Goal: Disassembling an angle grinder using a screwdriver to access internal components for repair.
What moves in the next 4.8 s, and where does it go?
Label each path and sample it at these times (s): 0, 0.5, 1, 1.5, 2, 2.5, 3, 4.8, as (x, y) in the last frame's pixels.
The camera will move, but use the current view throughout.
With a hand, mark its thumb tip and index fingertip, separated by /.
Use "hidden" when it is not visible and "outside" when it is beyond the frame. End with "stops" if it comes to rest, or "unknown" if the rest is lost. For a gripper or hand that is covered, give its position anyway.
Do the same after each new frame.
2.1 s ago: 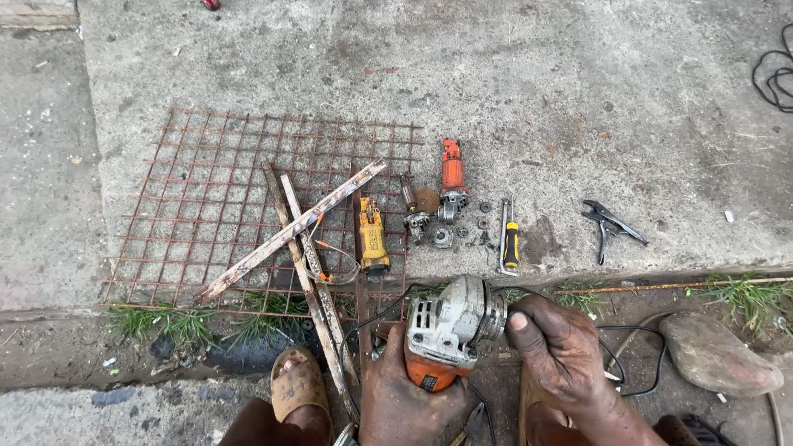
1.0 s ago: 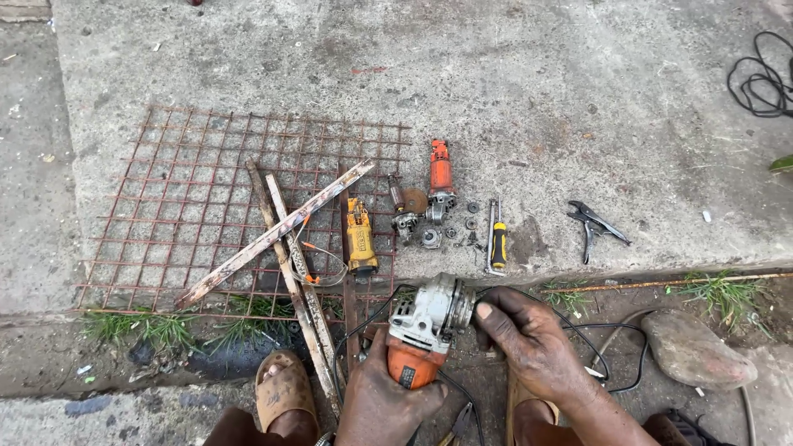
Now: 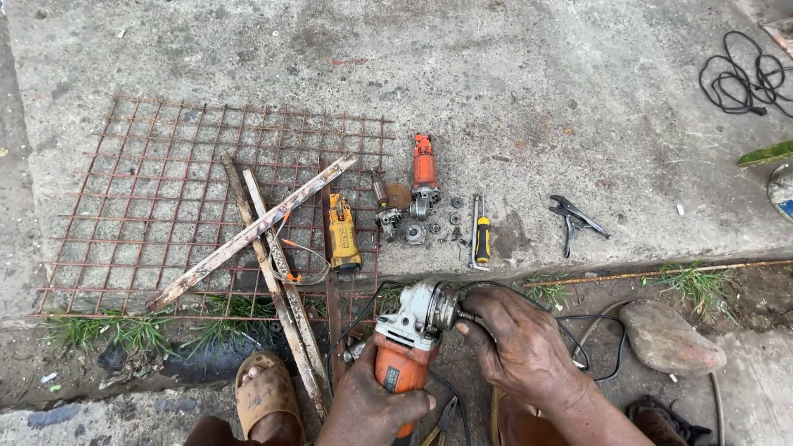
orange and black angle grinder: (405, 347) (407, 347) (407, 343) (406, 341) (405, 350) (406, 353) (409, 392) outside
yellow and black screwdriver: (482, 230) (482, 230) (482, 230) (482, 230) (482, 230) (482, 230) (482, 230) (543, 251)
left hand: (422, 402)/(410, 353) (420, 391)/(397, 347) (421, 384)/(364, 333) (418, 384)/(392, 343) (423, 388)/(394, 350) (429, 389)/(391, 350) (431, 396)/(393, 322) outside/(285, 397)
right hand: (464, 326)/(470, 307) (468, 317)/(473, 312) (474, 299)/(471, 334) (473, 296)/(470, 338) (471, 304)/(466, 340) (447, 334)/(448, 287) (439, 361)/(437, 308) (538, 257)/(538, 257)

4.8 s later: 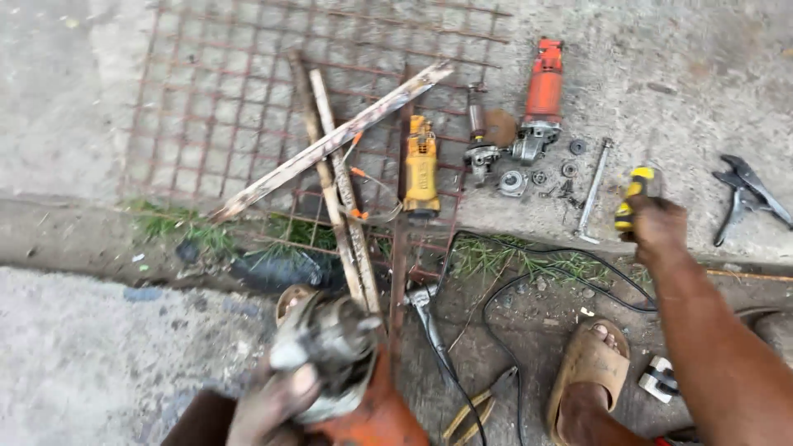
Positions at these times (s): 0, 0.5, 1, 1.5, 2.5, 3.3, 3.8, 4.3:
orange and black angle grinder: (347, 403) outside outside outside outside outside outside outside
yellow and black screwdriver: (638, 196) (691, 439) outside outside outside outside outside outside
left hand: (301, 377)/(299, 320) (371, 416)/(401, 346) outside/(423, 401) outside/(443, 434) outside outside outside outside
right hand: (629, 204)/(630, 203) outside outside outside outside outside outside outside

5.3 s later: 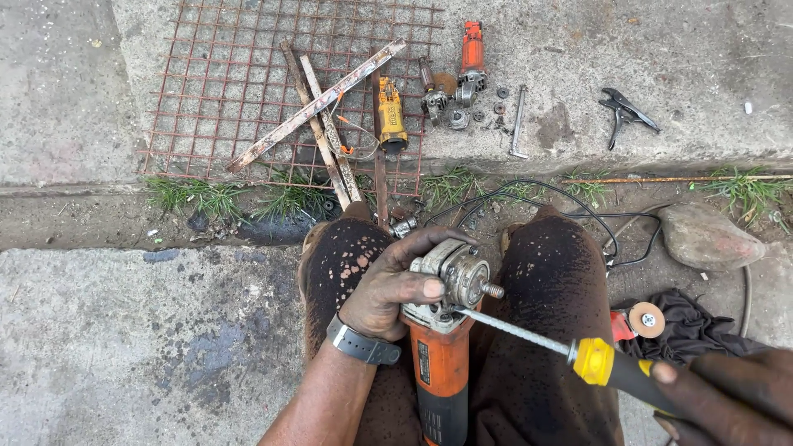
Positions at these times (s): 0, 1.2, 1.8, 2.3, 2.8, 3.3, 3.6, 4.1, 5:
yellow and black screwdriver: (596, 362) (619, 327) (608, 343) (604, 341) (601, 328) (601, 334) (608, 341) (602, 339) (611, 329)
left hand: (431, 292)/(457, 238) (462, 278)/(477, 234) (466, 276)/(478, 236) (467, 270)/(474, 232) (462, 269)/(472, 238) (452, 272)/(469, 238) (462, 263)/(479, 243) (462, 261)/(476, 242) (457, 252)/(474, 245)
right hand: (663, 417)/(661, 379) (673, 373)/(666, 321) (659, 387)/(646, 350) (656, 366)/(629, 343) (645, 382)/(643, 329) (641, 376)/(645, 328) (645, 373)/(644, 325) (646, 384)/(638, 330) (664, 370)/(645, 334)

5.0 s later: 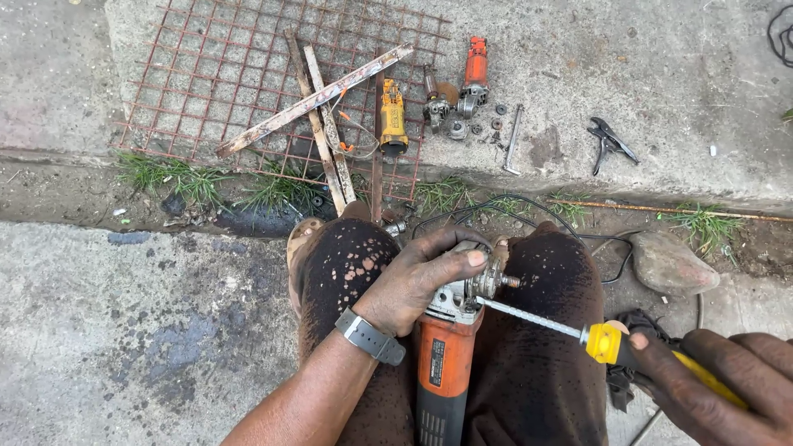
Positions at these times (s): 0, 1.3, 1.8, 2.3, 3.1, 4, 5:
yellow and black screwdriver: (607, 344) (609, 349) (613, 351) (577, 267) (540, 275) (542, 276) (687, 225)
left hand: (475, 259)/(487, 253) (453, 233)/(477, 262) (470, 256)/(485, 255) (464, 246)/(475, 247) (469, 250)/(484, 251) (474, 241)/(484, 245) (451, 248)/(461, 239)
right hand: (654, 386)/(641, 351) (652, 392)/(645, 356) (658, 397)/(650, 360) (558, 301)/(564, 265) (512, 291)/(526, 287) (510, 282)/(516, 280) (632, 212)/(613, 209)

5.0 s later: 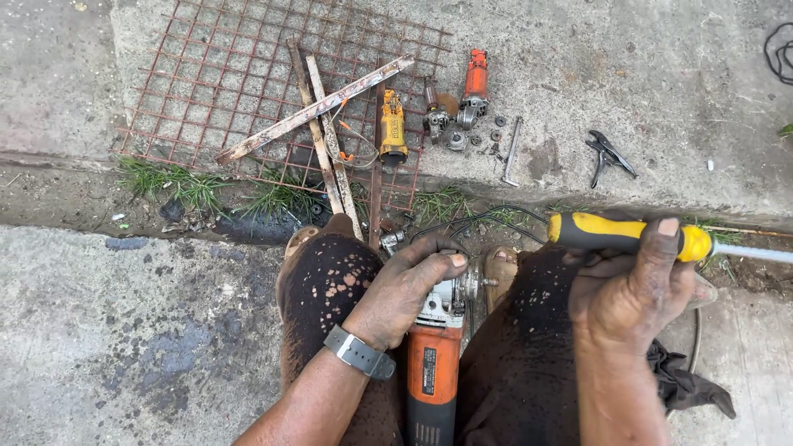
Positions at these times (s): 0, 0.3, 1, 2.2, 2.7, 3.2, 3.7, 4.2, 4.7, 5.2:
orange and black angle grinder: (435, 348) (437, 346) (433, 344) (446, 373) (447, 363) (436, 355) (439, 360) (443, 353) (456, 350) (460, 357)
yellow and black screwdriver: (688, 243) (650, 242) (654, 320) (630, 315) (633, 297) (616, 343) (648, 392) (647, 332) (651, 343) (542, 286)
left hand: (452, 259)/(462, 251) (451, 259)/(461, 251) (443, 257)/(454, 250) (460, 328)/(472, 284) (455, 315)/(468, 281) (423, 306)/(436, 262) (429, 297)/(441, 260) (440, 263)/(450, 265) (462, 254)/(471, 268) (476, 261)/(487, 263)
right hand: (633, 229)/(614, 225) (615, 229)/(604, 229) (595, 307)/(578, 307) (598, 306)/(599, 291) (571, 289)/(557, 268) (573, 335)/(572, 318) (590, 359)/(596, 338) (620, 332)/(604, 314) (622, 342)/(612, 325) (517, 294)/(523, 281)

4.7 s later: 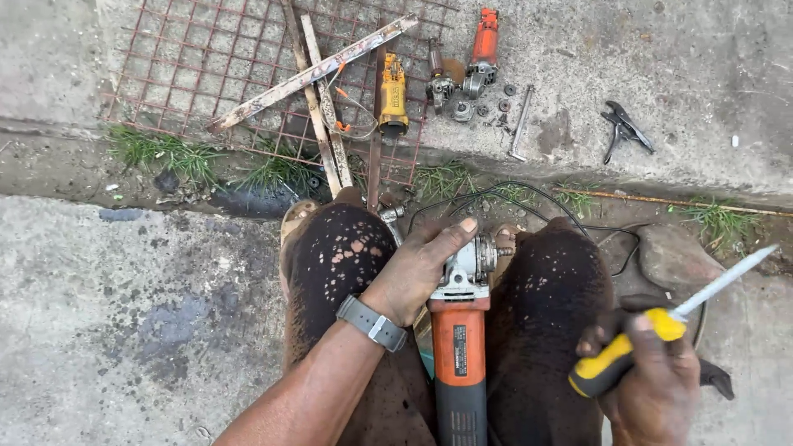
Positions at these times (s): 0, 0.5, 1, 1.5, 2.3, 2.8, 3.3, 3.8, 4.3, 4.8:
orange and black angle grinder: (458, 328) (462, 336) (465, 343) (464, 339) (463, 341) (466, 343) (470, 345) (471, 349) stops
yellow and black screwdriver: (665, 326) (552, 264) (558, 268) (556, 266) (631, 361) (612, 343) (620, 341) (627, 337) (642, 338) (633, 353)
left hand: (467, 228)/(476, 244) (482, 236)/(495, 238) (474, 237)/(497, 243) (480, 236)/(504, 245) (469, 235)/(485, 248) (478, 240)/(489, 255) (484, 243)/(499, 262) (490, 247)/(515, 257) (497, 252)/(516, 261) (498, 257)/(524, 256)
right hand: (634, 323)/(624, 306) (525, 272)/(532, 258) (527, 281)/(531, 285) (531, 274)/(528, 279) (638, 398)/(632, 336) (642, 382)/(630, 325) (658, 381)/(642, 325) (671, 378)/(645, 320) (687, 379)/(662, 325) (671, 389)/(650, 336)

